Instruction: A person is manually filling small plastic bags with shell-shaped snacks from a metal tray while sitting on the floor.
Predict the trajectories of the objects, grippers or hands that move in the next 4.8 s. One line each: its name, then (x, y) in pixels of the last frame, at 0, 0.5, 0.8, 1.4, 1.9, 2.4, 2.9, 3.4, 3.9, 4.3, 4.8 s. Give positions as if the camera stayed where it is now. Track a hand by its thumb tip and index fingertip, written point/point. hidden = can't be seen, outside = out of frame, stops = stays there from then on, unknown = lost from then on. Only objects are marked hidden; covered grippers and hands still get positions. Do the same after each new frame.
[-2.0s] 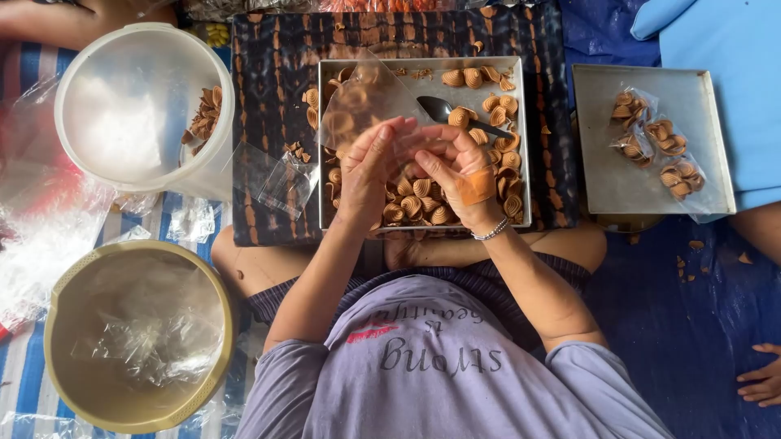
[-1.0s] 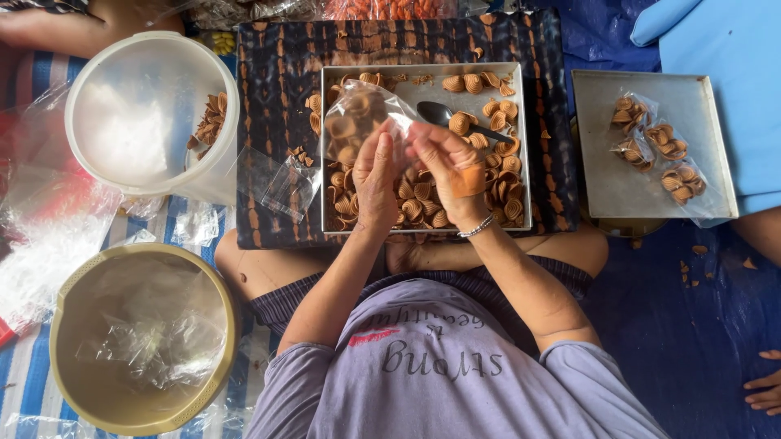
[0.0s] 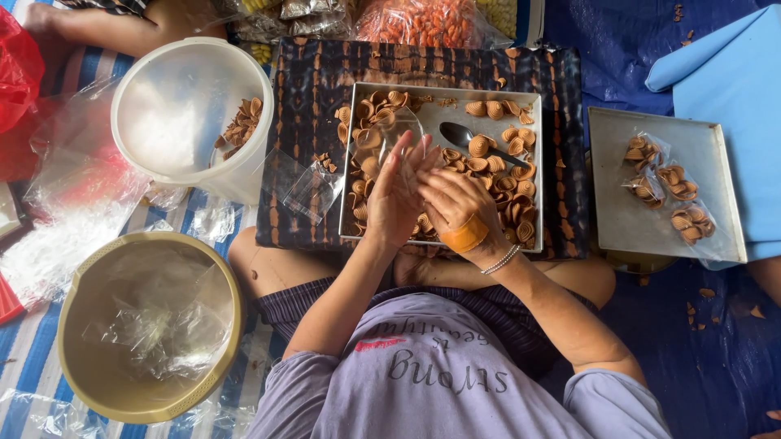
clear plastic bag for snacks: (400, 152) (403, 154) (405, 160) (398, 166) (371, 156) (371, 159) (354, 159) (366, 165) (391, 162) (411, 156) (419, 157)
black spoon: (473, 141) (473, 141) (473, 141) (473, 141) (473, 141) (469, 141) (522, 165) (513, 164) (501, 164) (488, 164) (461, 142)
left hand: (391, 157)/(409, 132) (408, 163)/(412, 133) (420, 173)/(424, 147) (364, 144)/(394, 128) (327, 138)/(353, 119) (329, 142)/(353, 123) (313, 146)/(334, 127) (325, 148)/(346, 128) (352, 145)/(372, 133) (383, 142)/(407, 132) (379, 138)/(408, 125)
right hand: (419, 200)/(415, 184) (447, 175)/(422, 156) (447, 156)/(418, 141) (474, 165)/(424, 162) (499, 154)/(497, 145) (489, 144)/(481, 128) (540, 179)/(534, 171) (443, 166)/(464, 131) (452, 156)/(457, 132) (414, 171)/(429, 117) (465, 130)/(452, 106)

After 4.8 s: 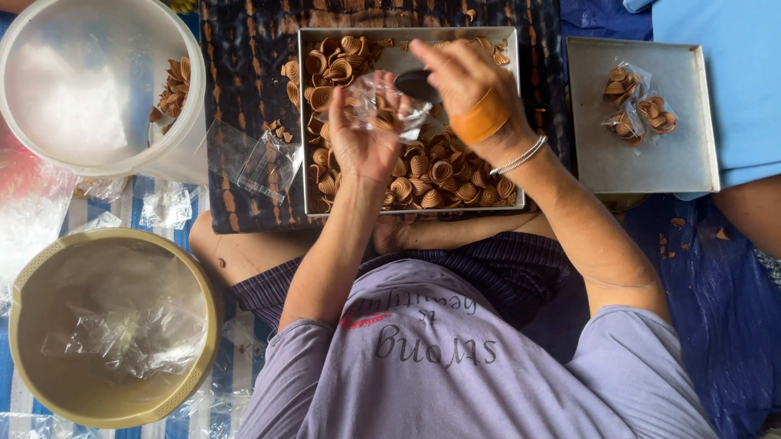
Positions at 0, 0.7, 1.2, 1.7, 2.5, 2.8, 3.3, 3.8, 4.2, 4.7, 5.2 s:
clear plastic bag for snacks: (384, 106) (326, 113) (331, 117) (352, 113) (356, 103) (331, 103) (331, 110) (361, 104) (375, 109) (379, 106) (425, 113)
black spoon: (433, 88) hidden hidden (427, 60) (459, 49) (431, 87) (437, 89) (446, 91) (429, 61) (425, 75) (425, 75)
left hand: (336, 87)/(369, 69) (278, 99)/(307, 76) (285, 104)/(299, 92) (306, 97)/(318, 89) (315, 90)/(349, 65) (287, 93)/(322, 63) (287, 96)/(321, 68) (322, 93)/(341, 81) (325, 96)/(356, 77) (324, 96)/(360, 73) (375, 107)/(406, 93)
right hand: (434, 71)/(417, 43) (418, 88)/(398, 87) (370, 126)/(384, 109) (417, 84)/(418, 70) (469, 59)/(452, 8) (438, 87)/(421, 68) (378, 112)/(387, 108) (368, 102)/(379, 56) (444, 71)/(415, 24) (413, 104)/(409, 104) (443, 72)/(429, 62)

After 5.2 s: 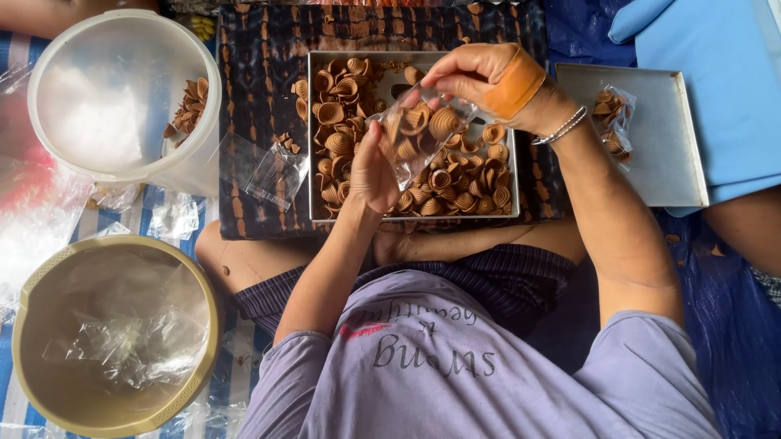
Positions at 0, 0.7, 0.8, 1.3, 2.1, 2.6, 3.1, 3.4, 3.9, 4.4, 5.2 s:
clear plastic bag for snacks: (423, 128) (412, 134) (413, 134) (399, 135) (403, 139) (400, 138) (519, 200) (636, 139) (645, 157) (653, 177) (664, 176)
left hand: (377, 123)/(405, 111) (403, 153)/(411, 100) (405, 150)/(401, 99) (392, 143)/(393, 101) (380, 139)/(399, 113) (380, 134)/(393, 122) (396, 144)/(438, 132) (353, 158)/(389, 139) (269, 163)/(299, 135) (282, 160)/(310, 137) (262, 163)/(289, 138)
right hand: (439, 90)/(427, 81) (432, 90)/(425, 68) (437, 92)/(430, 70) (439, 135)/(435, 123) (444, 113)/(440, 102) (453, 125)/(443, 80) (543, 163)/(534, 164) (698, 140)/(694, 138) (674, 179)/(666, 181) (670, 205)/(661, 197) (600, 159)/(606, 132)

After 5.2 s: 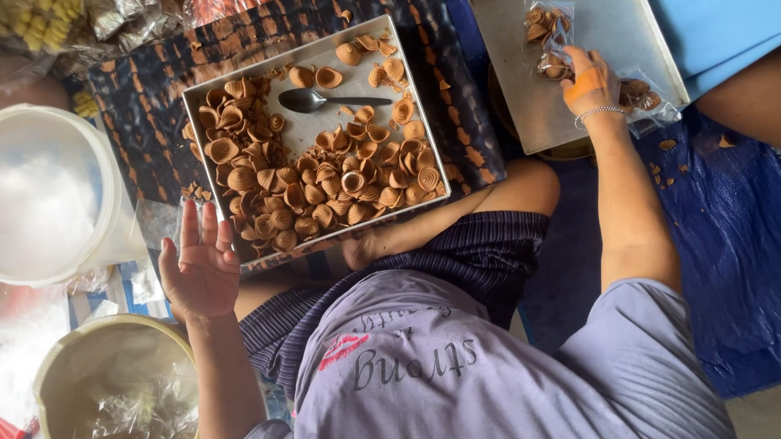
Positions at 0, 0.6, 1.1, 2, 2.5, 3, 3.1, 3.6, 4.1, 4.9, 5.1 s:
small packet of shell snacks: (555, 66) (558, 65) (624, 32) (640, 47) stops
small packet of shell snacks: (547, 26) (547, 26) (547, 26) (547, 26) (583, 71) (610, 87) (605, 87) (605, 105) stops
bunch of empty clear plastic bags: (140, 409) (140, 409) (140, 409) (140, 409) (140, 409) (140, 409) (140, 409) (140, 409) (148, 361) (29, 290) (85, 265)
left hand: (168, 242)/(190, 204) (173, 231)/(195, 194) (173, 226)/(196, 188) (165, 224)/(189, 187) (163, 228)/(184, 190) (78, 286)/(42, 266) (78, 298)/(25, 297) (220, 328)/(164, 351) (139, 336)/(124, 331) (44, 244)/(39, 243) (94, 232)/(90, 221)
right hand: (568, 82)/(565, 48) (564, 87)/(569, 55) (657, 42)/(647, 31) (554, 33)/(595, 17) (624, 71)/(615, 63) (635, 75)/(646, 42) (594, 78)/(605, 42) (476, 125)/(473, 101) (461, 132)/(453, 119) (248, 180)/(229, 141) (183, 204)/(156, 177)

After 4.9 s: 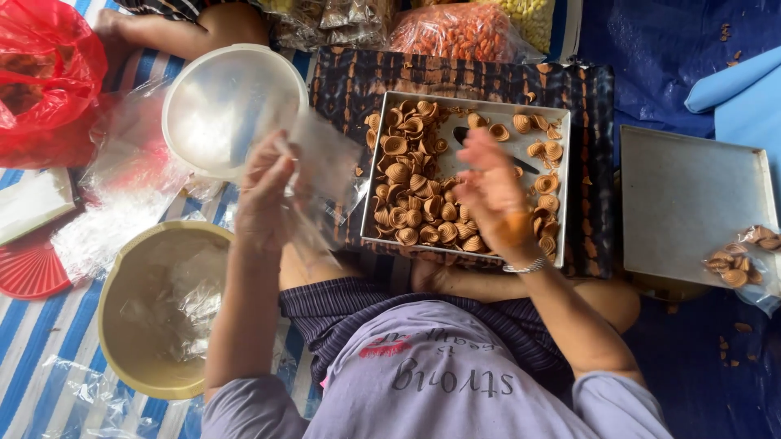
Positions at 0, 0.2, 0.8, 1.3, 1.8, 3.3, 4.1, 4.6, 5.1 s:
bunch of empty clear plastic bags: (311, 177) (337, 183) (347, 178) (352, 171) (337, 172) (224, 297) (212, 285) (197, 192) (325, 156)
left hand: (290, 153)/(288, 151) (323, 162)/(324, 154) (334, 162)/(333, 136) (333, 158)/(335, 140) (296, 145)/(296, 123) (199, 286)/(133, 292) (208, 277)/(207, 268) (198, 195)/(180, 171) (317, 173)/(310, 149)
right hand: (453, 182)/(457, 150) (416, 175)/(370, 148) (394, 158)/(391, 142) (417, 149)/(416, 132) (394, 168)/(389, 160) (415, 204)/(415, 178) (417, 205)/(415, 187) (392, 195)/(383, 176) (363, 140)/(356, 116)

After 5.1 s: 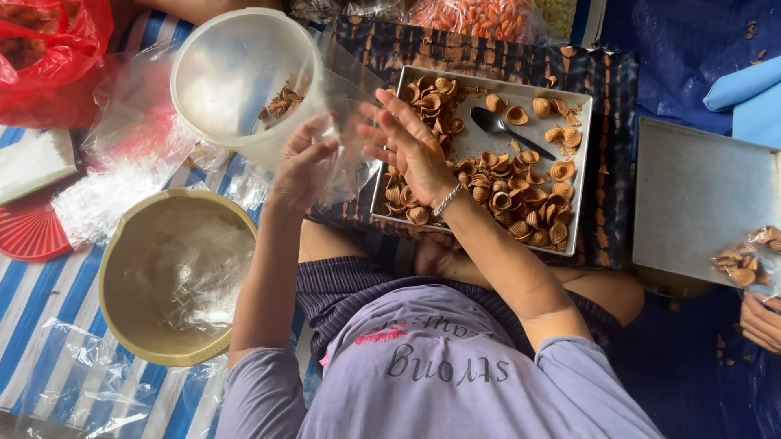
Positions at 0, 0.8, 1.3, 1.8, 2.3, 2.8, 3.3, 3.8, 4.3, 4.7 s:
bunch of empty clear plastic bags: (344, 128) (366, 148) (417, 135) (420, 142) (391, 154) (369, 166) (213, 262) (209, 274) stops
small empty clear plastic bag: (352, 158) (352, 158) (352, 158) (352, 158) (352, 158) (352, 158) (352, 158) (352, 158) (360, 141) (375, 120)
left hand: (333, 146)/(327, 121) (319, 158)/(323, 126) (284, 189)/(260, 172) (287, 206)/(285, 198) (304, 154)/(329, 133) (350, 159)/(352, 148) (181, 230)/(174, 221) (279, 161)/(250, 130) (362, 158)/(347, 128) (354, 126)/(342, 122)
right hand: (387, 111)/(377, 90) (378, 148)/(386, 127) (419, 142)/(430, 115) (423, 144)/(433, 119) (399, 147)/(410, 121) (374, 175)/(377, 153) (420, 186)/(420, 157) (476, 182)/(479, 159) (488, 196)/(492, 176) (471, 188)/(473, 163)

